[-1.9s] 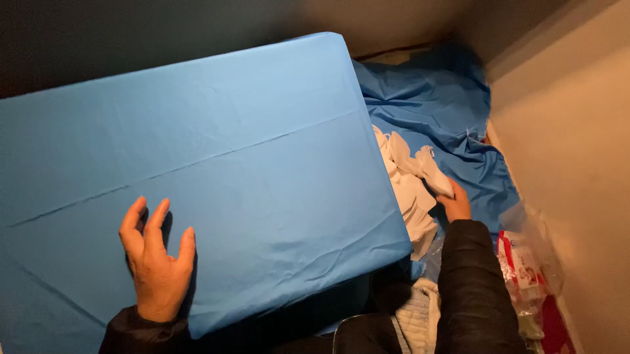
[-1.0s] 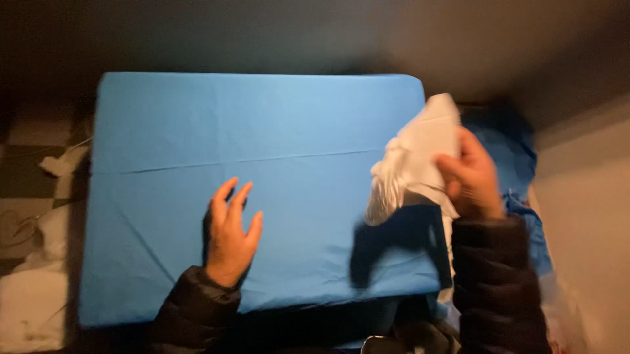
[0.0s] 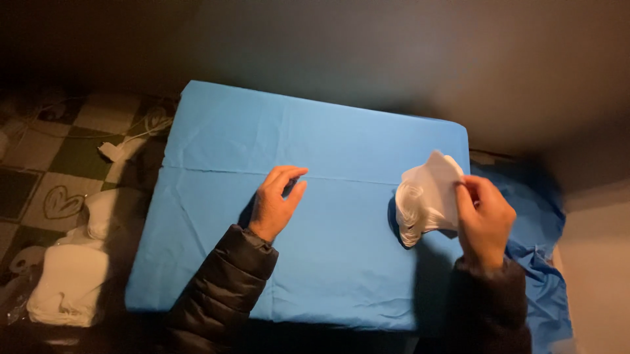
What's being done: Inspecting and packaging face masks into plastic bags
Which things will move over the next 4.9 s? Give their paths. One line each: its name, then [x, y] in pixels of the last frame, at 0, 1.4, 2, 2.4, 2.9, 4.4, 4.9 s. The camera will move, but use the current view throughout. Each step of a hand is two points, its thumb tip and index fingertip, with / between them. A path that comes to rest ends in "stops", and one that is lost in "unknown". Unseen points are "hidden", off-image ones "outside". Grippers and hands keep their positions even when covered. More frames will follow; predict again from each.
white face mask: [435, 191] [333, 196] [334, 195] [334, 195] [334, 195] [334, 195] hidden
white face mask: hidden [442, 189] [442, 189] [442, 189] [442, 189] [447, 188] [346, 189]
left hand: [303, 184]/[306, 173] [293, 187]/[294, 180] [297, 192]/[297, 182] [303, 186]/[297, 178] [298, 185]/[296, 178] [298, 185]/[299, 176] [316, 204]/[311, 174]
right hand: [456, 186]/[458, 181] [357, 198]/[353, 192] [362, 205]/[362, 188] [445, 199]/[470, 183] [439, 202]/[470, 187] [472, 201]/[474, 192] [370, 207]/[378, 184]

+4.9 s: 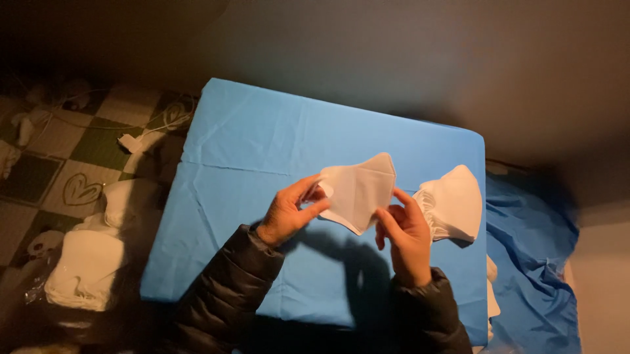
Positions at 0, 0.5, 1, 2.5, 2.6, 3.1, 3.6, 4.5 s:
white face mask: [457, 201] [457, 201] [457, 201] [457, 201] [457, 201] [457, 201] [457, 201] [371, 201]
left hand: [327, 205]/[324, 176] [311, 189]/[310, 164] [309, 192]/[312, 180] [304, 185]/[308, 176] [304, 184]/[307, 176] [304, 185]/[307, 175] [303, 185]/[306, 175] [331, 221]/[321, 165]
right hand: [382, 212]/[390, 189] [372, 207]/[381, 180] [369, 214]/[376, 190] [453, 216]/[483, 200] [453, 216]/[482, 199] [460, 213]/[484, 196] [460, 215]/[486, 199] [405, 225]/[402, 213]

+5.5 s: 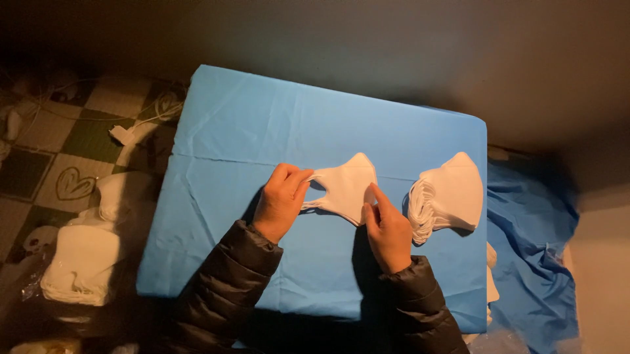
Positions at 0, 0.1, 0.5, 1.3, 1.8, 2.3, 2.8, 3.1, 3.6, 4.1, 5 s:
white face mask: [455, 191] [455, 191] [455, 191] [455, 191] [454, 185] [445, 185] [347, 207] [356, 188] [348, 187] stops
left hand: [305, 182]/[309, 172] [305, 184]/[308, 173] [307, 182]/[306, 173] [306, 179]/[306, 171] [306, 179]/[306, 171] [320, 195]/[322, 170] [327, 214]/[314, 154] [315, 183]/[317, 164] [308, 180]/[312, 170] [310, 186]/[309, 174] [308, 180]/[308, 169]
right hand: [368, 207]/[373, 186] [367, 206]/[371, 187] [405, 199]/[411, 182] [458, 200]/[489, 183] [458, 200]/[487, 183] [478, 210]/[470, 198] [382, 220]/[376, 206] [384, 202]/[395, 176] [376, 201]/[377, 179] [379, 203]/[381, 184] [456, 202]/[489, 184]

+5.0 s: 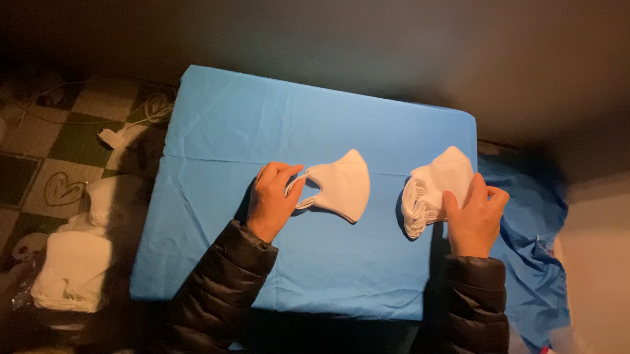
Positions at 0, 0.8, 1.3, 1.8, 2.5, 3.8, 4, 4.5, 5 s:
white face mask: [445, 181] [349, 186] [343, 186] [344, 186] [344, 186] [344, 186] [344, 186] hidden hidden
white face mask: hidden [446, 184] [446, 184] [446, 184] [446, 184] [452, 182] [406, 192] [348, 186] [343, 184]
left hand: [301, 180]/[301, 168] [310, 183]/[307, 156] [306, 186]/[307, 172] [306, 182]/[302, 168] [302, 178]/[299, 165] [307, 180]/[305, 165] [313, 201]/[305, 152] [304, 179]/[306, 160] [305, 185]/[307, 170]
right hand: [448, 198]/[479, 179] [372, 202]/[382, 174] [369, 201]/[369, 181] [422, 194]/[428, 177] [446, 196]/[475, 184] [475, 190]/[489, 169] [433, 213]/[456, 172] [369, 197]/[377, 174] [361, 199]/[361, 184]

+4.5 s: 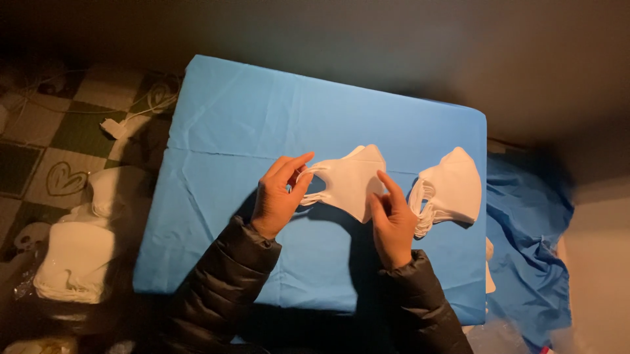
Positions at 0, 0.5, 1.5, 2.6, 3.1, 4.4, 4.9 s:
white face mask: [455, 184] [455, 184] [455, 184] [452, 179] [450, 175] [350, 183] [349, 182]
left hand: [309, 175]/[311, 155] [309, 181]/[311, 166] [312, 176]/[307, 162] [309, 178]/[305, 157] [318, 186]/[311, 153] [308, 182]/[312, 160] [308, 183]/[312, 166]
right hand: [374, 195]/[383, 172] [366, 196]/[366, 181] [449, 197]/[480, 182] [449, 199]/[478, 176] [469, 201]/[460, 195] [374, 197]/[375, 179] [384, 197]/[387, 178]

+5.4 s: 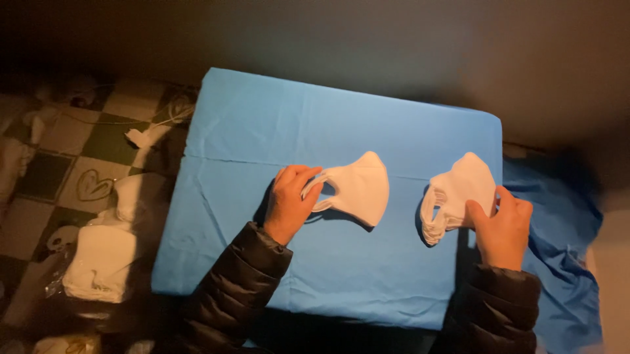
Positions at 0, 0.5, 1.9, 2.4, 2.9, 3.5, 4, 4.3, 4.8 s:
white face mask: [467, 187] [466, 187] [363, 189] [360, 189] [360, 190] [360, 190] [360, 190] [360, 190] hidden
white face mask: hidden hidden [467, 190] [467, 190] [467, 190] [467, 190] [468, 191] [464, 188] [367, 189]
right hand: [472, 207]/[494, 192] [477, 205]/[500, 192] [386, 202]/[393, 180] [380, 204]/[384, 185] [466, 199]/[482, 183] [471, 209]/[498, 193] [492, 206]/[491, 205] [494, 214]/[488, 204] [397, 208]/[404, 187]

